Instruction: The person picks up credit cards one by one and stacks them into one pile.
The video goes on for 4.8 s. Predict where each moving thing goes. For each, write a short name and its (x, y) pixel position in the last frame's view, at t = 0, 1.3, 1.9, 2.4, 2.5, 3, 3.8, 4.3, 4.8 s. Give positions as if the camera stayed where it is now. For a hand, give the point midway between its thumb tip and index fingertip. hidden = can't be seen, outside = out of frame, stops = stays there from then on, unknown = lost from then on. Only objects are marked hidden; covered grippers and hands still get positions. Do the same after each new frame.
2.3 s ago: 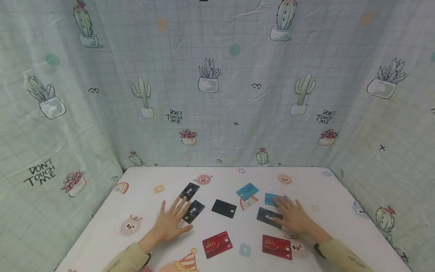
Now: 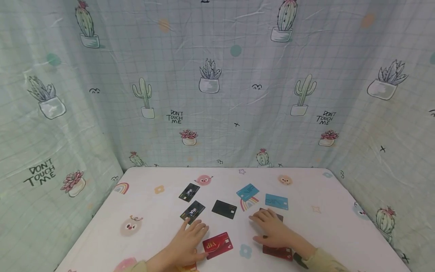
left hand: (207, 242) (211, 251) (212, 249) (214, 249) stops
right hand: (250, 229) (229, 248) (223, 249) stops

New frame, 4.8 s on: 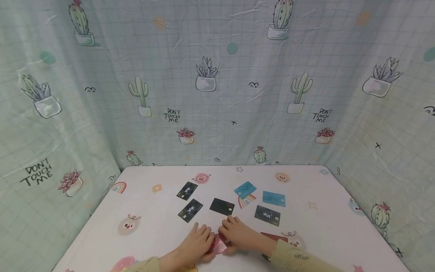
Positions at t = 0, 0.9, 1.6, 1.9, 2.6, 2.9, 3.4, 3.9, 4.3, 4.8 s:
red VIP card: (217, 243) (220, 240) (224, 237) (226, 235) (230, 230) (230, 227) stops
left hand: (214, 246) (215, 242) (218, 238) (220, 237) (224, 232) (224, 229) stops
right hand: (220, 245) (222, 243) (228, 239) (231, 237) (235, 232) (235, 230) stops

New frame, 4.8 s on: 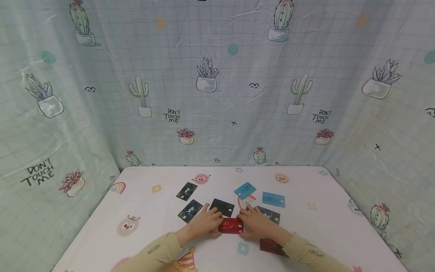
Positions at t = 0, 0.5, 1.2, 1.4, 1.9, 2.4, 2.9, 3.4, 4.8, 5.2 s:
left hand: (222, 227) (222, 226) (220, 225) (220, 225) (215, 220) (212, 213) (211, 208) (215, 206) stops
right hand: (236, 228) (237, 228) (237, 225) (237, 224) (235, 219) (232, 215) (227, 212) (225, 210) stops

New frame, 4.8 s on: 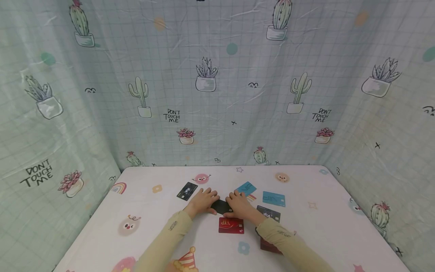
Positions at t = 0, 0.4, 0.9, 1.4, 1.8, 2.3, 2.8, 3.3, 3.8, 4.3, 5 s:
plain black card: (222, 207) (221, 207) (221, 206) (220, 207) (220, 207) (221, 207) (221, 206) (221, 205) (223, 207) (225, 210) (230, 214)
left hand: (217, 207) (216, 208) (215, 208) (214, 208) (214, 208) (214, 208) (215, 208) (215, 206) (217, 207) (218, 210) (222, 216)
right hand: (224, 210) (223, 210) (222, 210) (222, 210) (223, 210) (222, 210) (222, 209) (223, 208) (224, 209) (227, 211) (233, 217)

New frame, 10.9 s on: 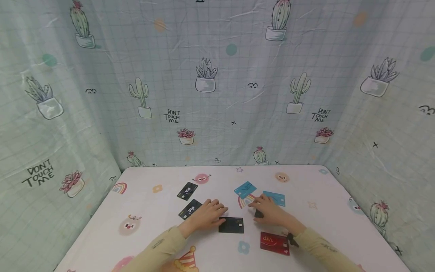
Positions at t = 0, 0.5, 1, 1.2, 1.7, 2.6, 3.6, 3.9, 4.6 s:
left hand: (226, 216) (239, 215) (253, 228) (255, 233) (256, 240) (265, 245) stops
right hand: (250, 214) (255, 212) (266, 218) (269, 223) (274, 233) (279, 247) stops

